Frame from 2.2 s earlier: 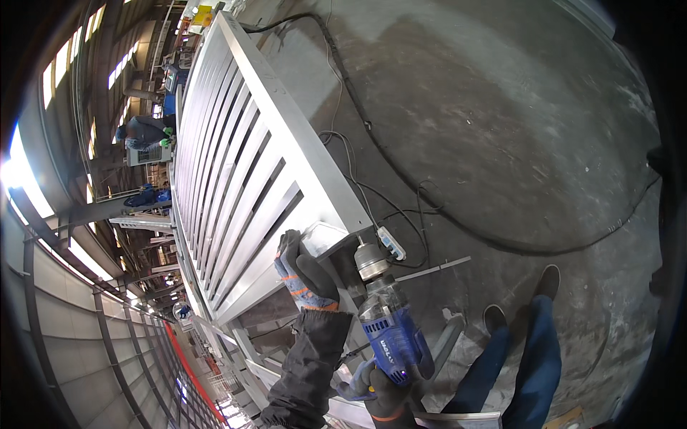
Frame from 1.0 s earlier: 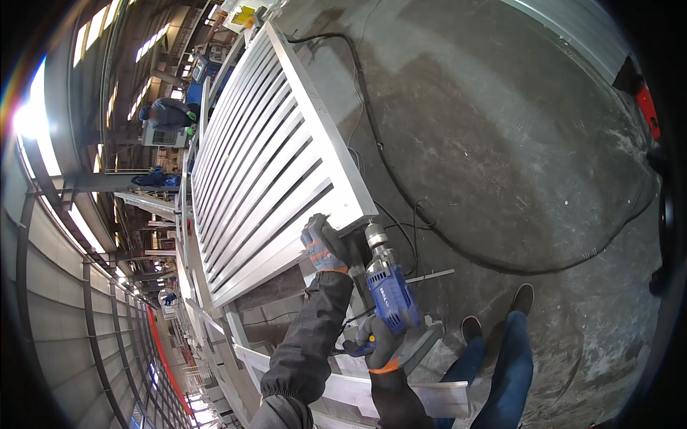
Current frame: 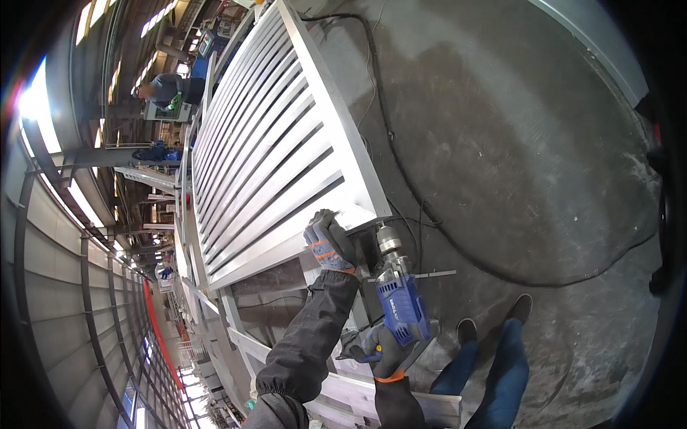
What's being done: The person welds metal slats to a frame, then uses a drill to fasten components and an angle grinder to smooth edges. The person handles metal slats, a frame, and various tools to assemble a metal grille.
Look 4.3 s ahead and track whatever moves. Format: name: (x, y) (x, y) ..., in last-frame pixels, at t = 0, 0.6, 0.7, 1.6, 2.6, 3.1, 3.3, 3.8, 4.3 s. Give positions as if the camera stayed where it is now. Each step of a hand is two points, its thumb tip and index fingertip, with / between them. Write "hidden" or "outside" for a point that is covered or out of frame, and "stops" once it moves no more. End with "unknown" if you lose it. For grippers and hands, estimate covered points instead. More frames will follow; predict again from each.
blue electric drill: (398, 295) (401, 294) (401, 294) (408, 298) (624, 110) outside outside outside outside
left hand: (336, 225)/(330, 214) (337, 223)/(332, 214) (338, 222)/(332, 213) (338, 221)/(332, 213) (351, 228)/(347, 220) (351, 205)/(348, 210) (344, 127)/(346, 135) (287, 10)/(285, 15) (280, 27)/(281, 32)
right hand: (376, 332)/(375, 346) (377, 331)/(375, 344) (376, 332)/(375, 343) (403, 334)/(409, 329) (647, 196)/(636, 161) outside outside outside outside

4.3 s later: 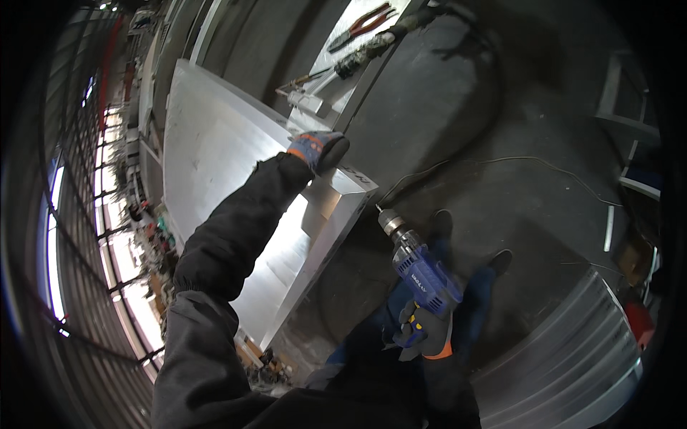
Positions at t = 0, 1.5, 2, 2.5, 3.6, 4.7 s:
blue electric drill: (423, 273) (405, 275) (410, 271) (404, 260) (460, 184) (458, 175)
left hand: (344, 150)/(342, 145) (334, 147)/(328, 150) (340, 141)/(329, 153) (332, 146)/(323, 151) (331, 136)/(321, 119) (312, 148)/(304, 125)
right hand: (419, 314)/(413, 299) (423, 284)/(408, 272) (426, 274)/(412, 273) (425, 284)/(421, 257) (497, 216)/(489, 217) (498, 174)/(479, 179)

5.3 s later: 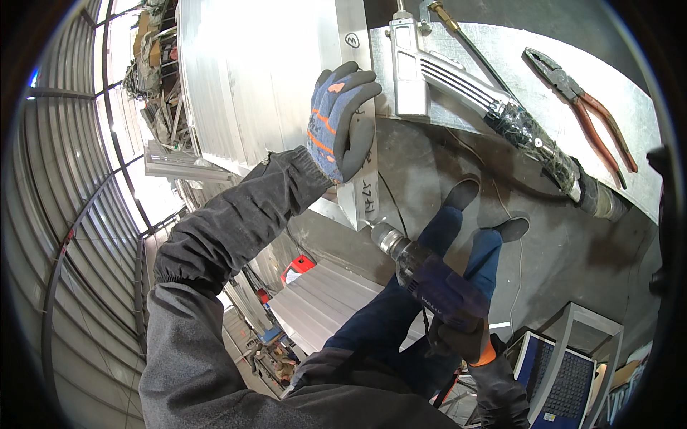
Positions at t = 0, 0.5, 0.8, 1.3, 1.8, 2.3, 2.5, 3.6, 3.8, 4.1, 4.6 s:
blue electric drill: (434, 281) (436, 279) (436, 278) (439, 282) (442, 274) (439, 276) (439, 278) (509, 301) (490, 339) (411, 352) (431, 347)
left hand: (362, 120)/(377, 87) (365, 122)/(377, 90) (365, 121)/(378, 90) (370, 127)/(380, 93) (373, 136)/(378, 90) (370, 135)/(381, 111) (370, 139)/(382, 115) (407, 112)/(411, 84) (420, 255)/(427, 224) (364, 330)/(379, 315) (316, 296)/(328, 281)
right hand: (442, 332)/(437, 322) (445, 331)/(439, 315) (447, 332)/(440, 314) (450, 326)/(457, 287) (461, 305)/(452, 274) (467, 311)/(449, 284) (465, 314)/(455, 283) (491, 328)/(491, 307) (467, 354)/(477, 334) (393, 343)/(398, 333) (421, 332)/(433, 323)

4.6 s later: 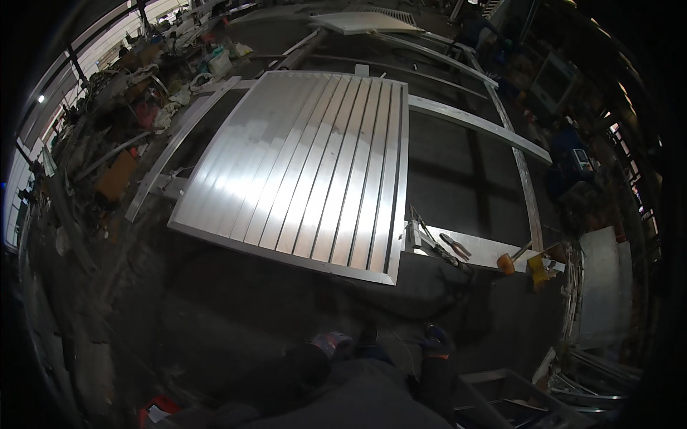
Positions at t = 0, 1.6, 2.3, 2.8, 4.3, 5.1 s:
blue electric drill: (435, 339) (414, 322) (420, 307) hidden hidden hidden
left hand: (348, 349)/(350, 341) (314, 366)/(312, 364) (303, 405)/(300, 409) (287, 364)/(292, 363) (291, 374)/(294, 376) (213, 382)/(214, 383)
right hand: (427, 332)/(429, 328) (411, 335)/(413, 333) (439, 303)/(435, 301) (417, 267)/(411, 272) (370, 306)/(370, 306) (270, 305)/(272, 304)

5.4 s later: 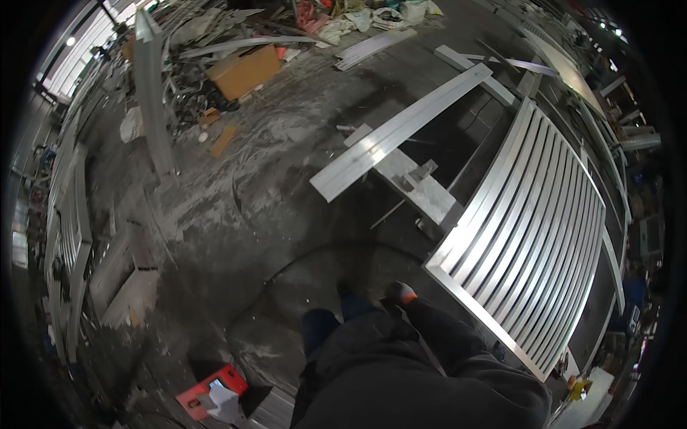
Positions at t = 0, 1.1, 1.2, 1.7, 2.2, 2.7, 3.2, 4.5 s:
green angle grinder: hidden hidden hidden (522, 95) (522, 95) (521, 107) (500, 80) (471, 122)
left hand: (316, 367)/(315, 367) (244, 115)/(242, 121) (273, 102)/(270, 108) (362, 51)/(357, 54) (489, 69)/(489, 70) (513, 109)/(513, 108) (486, 76)/(489, 77) (483, 66)/(485, 69)
right hand: (387, 292)/(385, 295) (326, 95)/(325, 98) (346, 74)/(345, 77) (399, 60)/(398, 63) (424, 64)/(423, 67) (411, 60)/(409, 62) (456, 66)/(457, 69) (469, 132)/(460, 142)

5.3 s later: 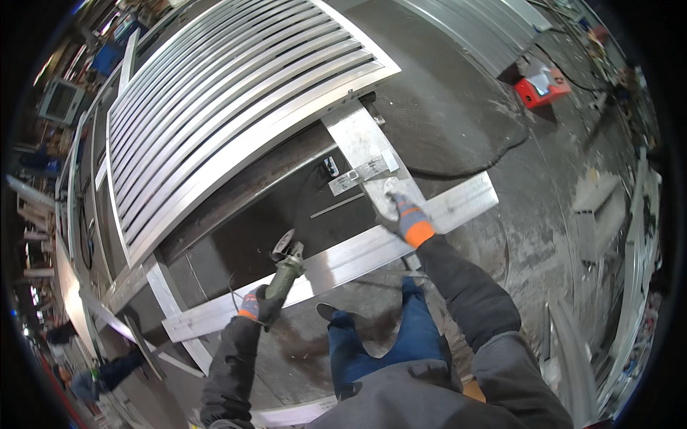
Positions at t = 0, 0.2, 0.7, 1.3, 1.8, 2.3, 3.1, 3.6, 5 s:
green angle grinder: (283, 275) (292, 257) (346, 213) (390, 176) (417, 153) (531, 95) (434, 13) (366, 16) (368, 60)
left hand: (282, 297)/(274, 293) (286, 276)/(275, 273) (343, 218)/(341, 225) (340, 212)/(345, 215) (297, 238)/(302, 237) (539, 126)/(518, 121) (470, 26)/(462, 28) (402, 13)/(400, 15) (365, 40)/(367, 46)
right hand: (373, 220)/(386, 194) (411, 168)/(419, 159) (398, 185)/(401, 193) (391, 197)/(397, 199) (407, 138)/(411, 140) (526, 81)/(520, 87) (428, 9)/(424, 17) (372, 14)/(373, 22) (372, 43)/(364, 53)

